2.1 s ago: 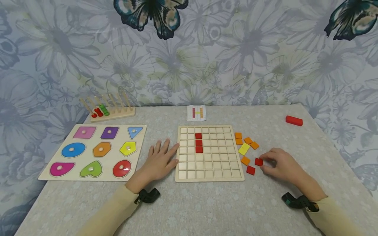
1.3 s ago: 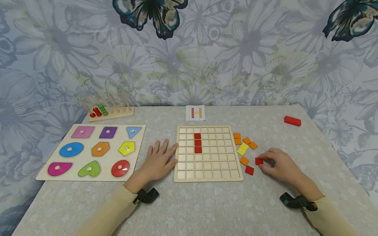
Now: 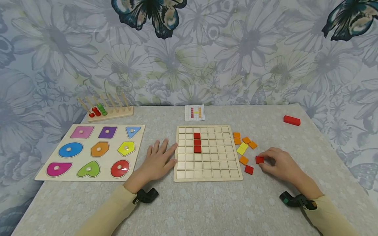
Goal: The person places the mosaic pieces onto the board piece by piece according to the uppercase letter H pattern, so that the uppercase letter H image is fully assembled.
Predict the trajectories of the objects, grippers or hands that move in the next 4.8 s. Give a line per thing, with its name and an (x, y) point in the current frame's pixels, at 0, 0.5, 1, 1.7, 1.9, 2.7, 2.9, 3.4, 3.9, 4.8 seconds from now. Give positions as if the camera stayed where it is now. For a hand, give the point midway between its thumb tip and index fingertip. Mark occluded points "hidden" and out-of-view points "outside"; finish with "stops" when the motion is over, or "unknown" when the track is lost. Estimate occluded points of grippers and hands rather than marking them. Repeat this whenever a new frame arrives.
red square mosaic tile: (259, 160) (258, 155) (242, 146) (220, 146) (214, 147) (202, 150) (201, 151) (200, 152) (200, 154) (198, 156)
right hand: (254, 161) (254, 157) (238, 148) (214, 148) (209, 148) (197, 151) (196, 153) (195, 154) (194, 155) (193, 157)

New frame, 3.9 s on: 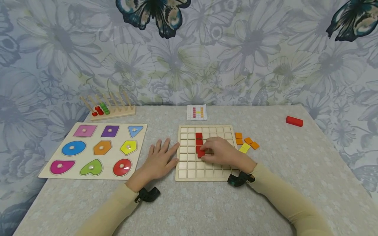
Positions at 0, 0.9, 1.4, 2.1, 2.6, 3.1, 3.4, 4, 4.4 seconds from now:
right hand: (196, 155) (195, 157) (196, 158) (198, 155) (221, 149) (238, 158) (245, 166) (246, 169) (245, 169)

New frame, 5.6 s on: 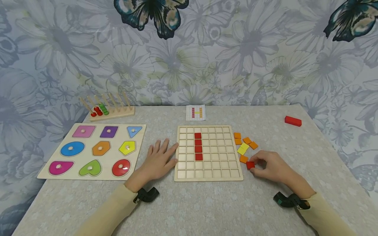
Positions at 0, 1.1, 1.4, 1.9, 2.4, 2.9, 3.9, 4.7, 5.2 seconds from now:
red square mosaic tile: (250, 165) (228, 157) (219, 157) (211, 158) (207, 160) (205, 161) (200, 163) stops
right hand: (246, 167) (223, 159) (215, 159) (206, 160) (203, 161) (200, 162) (196, 165) stops

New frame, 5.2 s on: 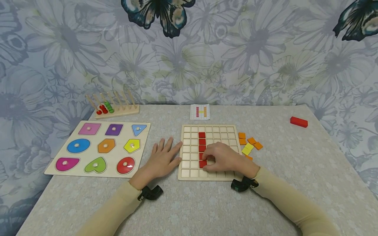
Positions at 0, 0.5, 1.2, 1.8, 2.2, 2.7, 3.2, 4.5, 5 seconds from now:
yellow square mosaic tile: (249, 147) (249, 147) (248, 147) (251, 148) (252, 148) (252, 148) (252, 147) (216, 146) (215, 147)
right hand: (199, 165) (202, 162) (242, 147) (247, 149) (247, 149) (248, 149) (247, 148) (210, 148) (210, 148)

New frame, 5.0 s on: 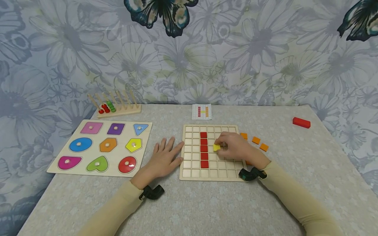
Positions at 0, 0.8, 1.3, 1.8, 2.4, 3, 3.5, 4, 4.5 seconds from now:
right hand: (211, 148) (209, 150) (207, 149) (206, 149) (209, 148) (237, 147) (244, 151) stops

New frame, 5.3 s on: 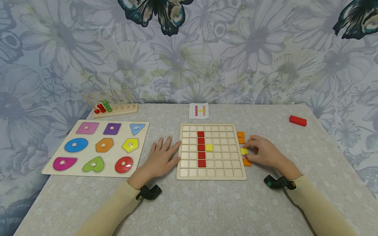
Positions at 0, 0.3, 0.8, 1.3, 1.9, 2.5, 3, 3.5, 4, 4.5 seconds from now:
yellow square mosaic tile: (244, 151) (244, 151) (243, 147) (229, 144) (222, 146) (221, 147) (220, 147) stops

